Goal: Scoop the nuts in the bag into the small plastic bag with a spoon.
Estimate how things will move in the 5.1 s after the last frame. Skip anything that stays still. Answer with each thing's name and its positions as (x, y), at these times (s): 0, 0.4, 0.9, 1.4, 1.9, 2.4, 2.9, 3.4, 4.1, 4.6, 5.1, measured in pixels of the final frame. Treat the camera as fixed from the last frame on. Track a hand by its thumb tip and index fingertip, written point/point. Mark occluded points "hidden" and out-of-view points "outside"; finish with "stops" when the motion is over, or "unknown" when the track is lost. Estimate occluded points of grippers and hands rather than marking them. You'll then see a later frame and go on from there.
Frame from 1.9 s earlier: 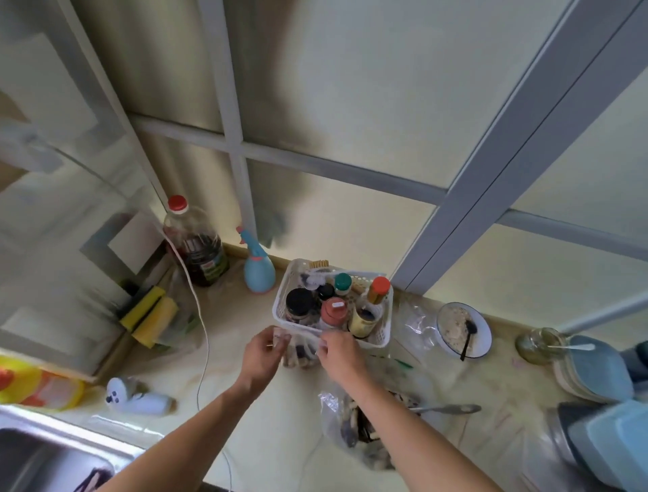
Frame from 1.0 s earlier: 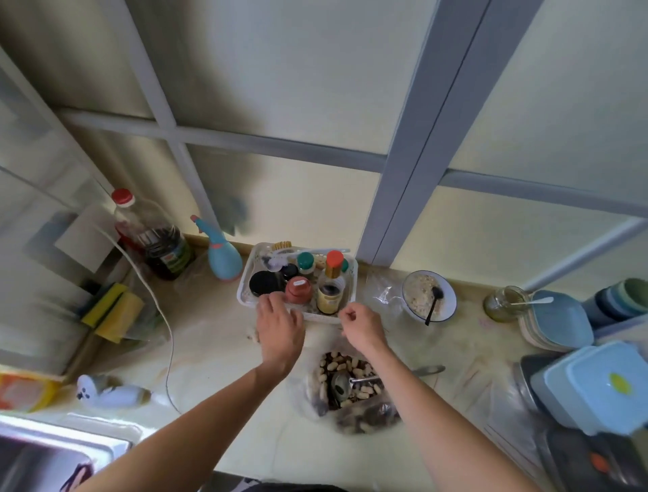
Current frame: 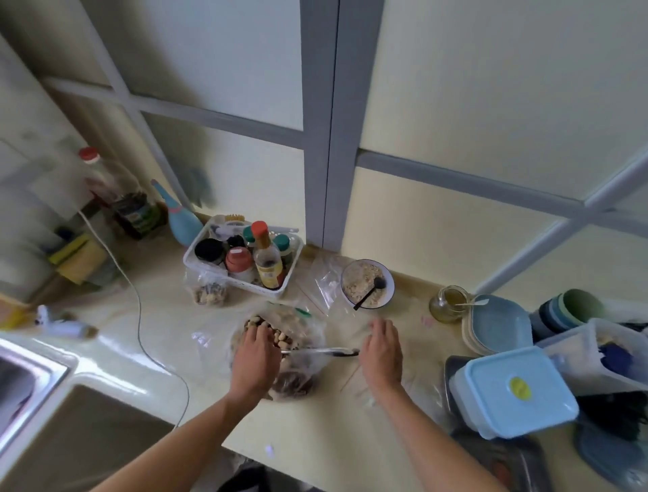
small clear zip bag: (362, 330) (322, 289) (317, 285) (286, 341) (273, 352) (250, 368) (242, 365) (247, 353) (260, 351) (264, 356) (252, 360)
left hand: (269, 350)/(269, 348) (253, 347)/(262, 346) (240, 344)/(253, 340) (247, 335)/(254, 336) (259, 346)/(263, 355) (245, 359)/(242, 358) (240, 344)/(236, 343) (259, 322)/(249, 322) (263, 333)/(261, 321) (254, 350)/(269, 313) (263, 367)/(261, 337)
right hand: (372, 342)/(368, 330) (321, 314)/(313, 296) (328, 306)/(324, 297) (295, 326)/(299, 329) (287, 334)/(294, 330) (245, 340)/(253, 350) (245, 343)/(242, 343) (263, 328)/(261, 325) (260, 336)/(253, 335) (269, 344)/(263, 344) (246, 350)/(245, 357)

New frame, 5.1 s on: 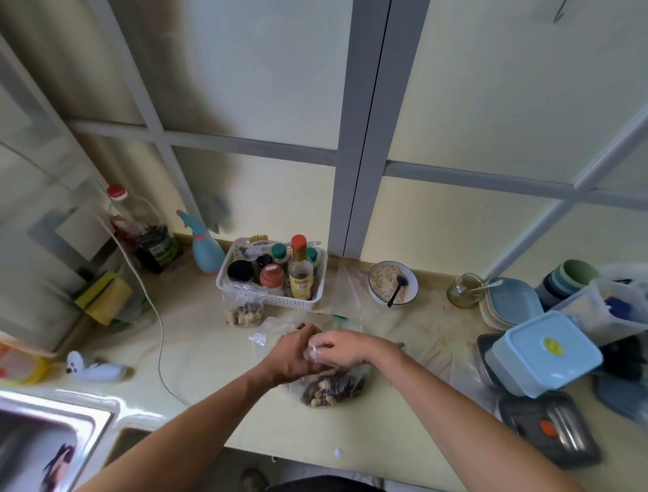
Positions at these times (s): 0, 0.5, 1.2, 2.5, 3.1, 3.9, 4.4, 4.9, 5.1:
small clear zip bag: (319, 363) (316, 366) (326, 384) (318, 354) (314, 356) (309, 353) (323, 349) (326, 337) (325, 338)
long metal spoon: (366, 349) (353, 351) (347, 339) (339, 322) (341, 329) (372, 325) (371, 326) (350, 310) (339, 316)
left hand: (332, 367)/(318, 342) (311, 379)/(307, 357) (324, 398)/(323, 370) (319, 361)/(311, 342) (310, 367)/(307, 350) (320, 365)/(301, 345) (330, 364)/(312, 339) (337, 351)/(324, 306) (333, 348)/(326, 309)
right hand: (312, 355)/(313, 361) (372, 319)/(363, 322) (366, 327)/(364, 323) (339, 317)/(342, 318) (347, 326)/(337, 326) (390, 314)/(377, 323) (381, 314)/(370, 326) (352, 299)/(345, 310) (333, 309)/(332, 321)

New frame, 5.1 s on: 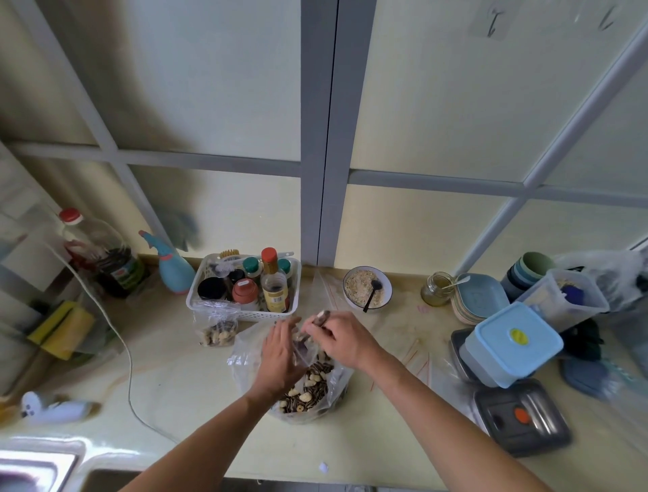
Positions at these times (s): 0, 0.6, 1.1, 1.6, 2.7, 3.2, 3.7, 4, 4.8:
small clear zip bag: (302, 350) (296, 363) (298, 355) (293, 355) (271, 344) (275, 340) (281, 342) (292, 356) (313, 364)
long metal spoon: (312, 328) (299, 338) (321, 325) (309, 325) (303, 355) (314, 352) (341, 348) (356, 335) (352, 341)
left hand: (311, 360)/(301, 321) (307, 361)/(293, 330) (316, 367)/(300, 340) (310, 364)/(286, 336) (289, 353)/(260, 326) (290, 350)/(265, 321) (296, 354)/(273, 322) (298, 372)/(286, 335) (319, 377)/(311, 342)
right hand: (306, 321)/(306, 333) (293, 333)/(304, 344) (322, 296)/(321, 315) (311, 288)/(318, 311) (299, 351)/(298, 352) (313, 342)/(309, 360) (359, 324)/(348, 341) (379, 306)/(365, 328) (376, 302)/(361, 327)

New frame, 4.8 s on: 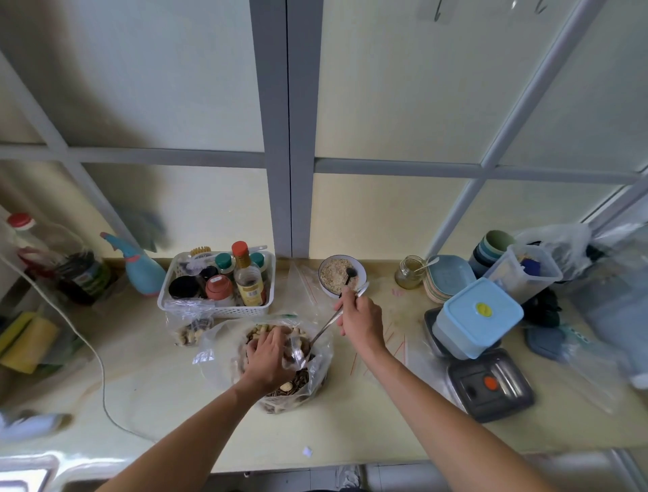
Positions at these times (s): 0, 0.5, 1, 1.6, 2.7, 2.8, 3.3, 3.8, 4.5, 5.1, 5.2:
small clear zip bag: (292, 353) (269, 337) (270, 343) (251, 341) (257, 341) (256, 341) (263, 345) (271, 347) (260, 338) (250, 340) (253, 341)
long metal spoon: (326, 327) (274, 360) (277, 328) (320, 310) (297, 351) (305, 344) (328, 327) (312, 313) (310, 320) (308, 325) (302, 336)
left hand: (298, 366)/(289, 332) (288, 340)/(267, 319) (283, 352)/(262, 319) (268, 342)/(240, 321) (272, 353)/(247, 319) (272, 351)/(247, 318) (271, 352)/(255, 320) (277, 358)/(265, 321) (275, 344)/(253, 317) (264, 352)/(235, 323) (271, 351)/(241, 320)
right hand: (348, 287)/(335, 312) (265, 356)/(272, 350) (272, 315)/(276, 324) (341, 275)/(327, 298) (306, 327)/(302, 344) (314, 319)/(308, 337) (345, 297)/(336, 319) (339, 275)/(322, 300) (252, 347)/(258, 344) (318, 289)/(318, 313) (307, 303)/(309, 327)

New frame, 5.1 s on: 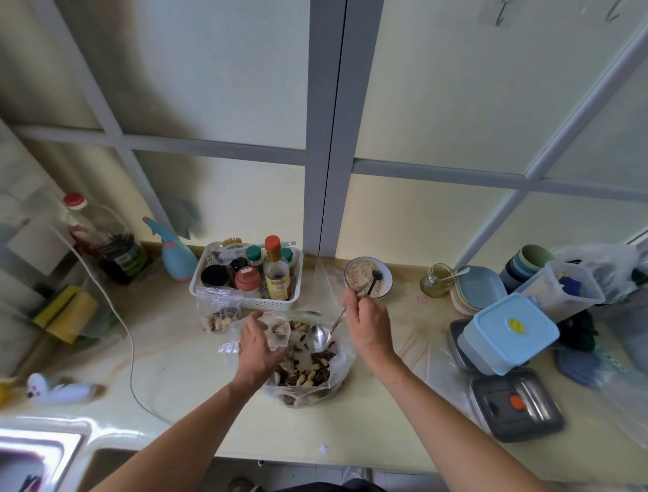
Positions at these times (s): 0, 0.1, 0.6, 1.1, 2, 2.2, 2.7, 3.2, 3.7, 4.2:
small clear zip bag: (276, 333) (280, 334) (282, 332) (279, 324) (282, 323) (281, 325) (280, 329) (292, 343) (290, 342) (287, 336)
long metal spoon: (336, 324) (328, 334) (329, 339) (299, 345) (301, 356) (303, 354) (329, 347) (354, 326) (335, 318) (313, 309)
left hand: (289, 346)/(263, 315) (297, 346)/(269, 313) (295, 347)/(271, 310) (289, 340)/(270, 306) (293, 336)/(273, 306) (293, 338)/(271, 309) (290, 342)/(271, 312) (290, 364)/(283, 322) (302, 352)/(289, 316) (298, 346)/(278, 311)
right hand: (349, 290)/(346, 313) (336, 302)/(335, 326) (345, 314)/(337, 329) (297, 343)/(295, 342) (298, 347)/(296, 357) (303, 343)/(301, 359) (345, 325)/(336, 340) (384, 292)/(365, 313) (291, 335)/(292, 337) (324, 283)/(319, 297)

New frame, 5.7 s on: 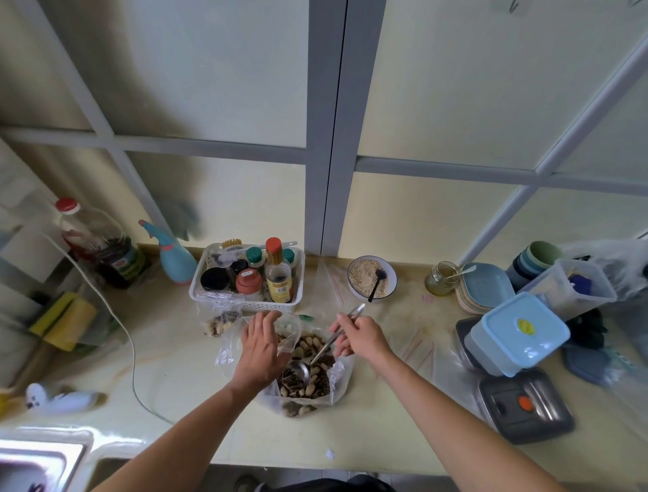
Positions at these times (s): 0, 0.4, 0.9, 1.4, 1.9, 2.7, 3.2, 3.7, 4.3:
small clear zip bag: (288, 334) (292, 338) (294, 338) (288, 334) (279, 321) (302, 345) (299, 348) (290, 329) (300, 335)
long metal spoon: (326, 346) (352, 319) (306, 324) (293, 337) (342, 322) (333, 327) (344, 325) (347, 311) (323, 327)
large clear plastic bag of mixed nuts: (300, 369) (300, 369) (300, 369) (300, 369) (300, 369) (305, 366) (305, 367) (309, 347) (303, 350)
left hand: (292, 353)/(279, 319) (293, 349)/(286, 318) (304, 349)/(289, 314) (301, 341)/(282, 314) (291, 333)/(269, 306) (306, 358)/(297, 328) (311, 361)/(293, 343) (297, 347)/(277, 323) (302, 349)/(290, 321)
right hand: (340, 315)/(334, 333) (378, 278)/(363, 304) (305, 311)/(305, 318) (293, 338)/(300, 333) (359, 274)/(349, 302) (331, 314)/(332, 321) (348, 325)/(351, 337) (346, 308)/(347, 313) (332, 324)/(334, 332)

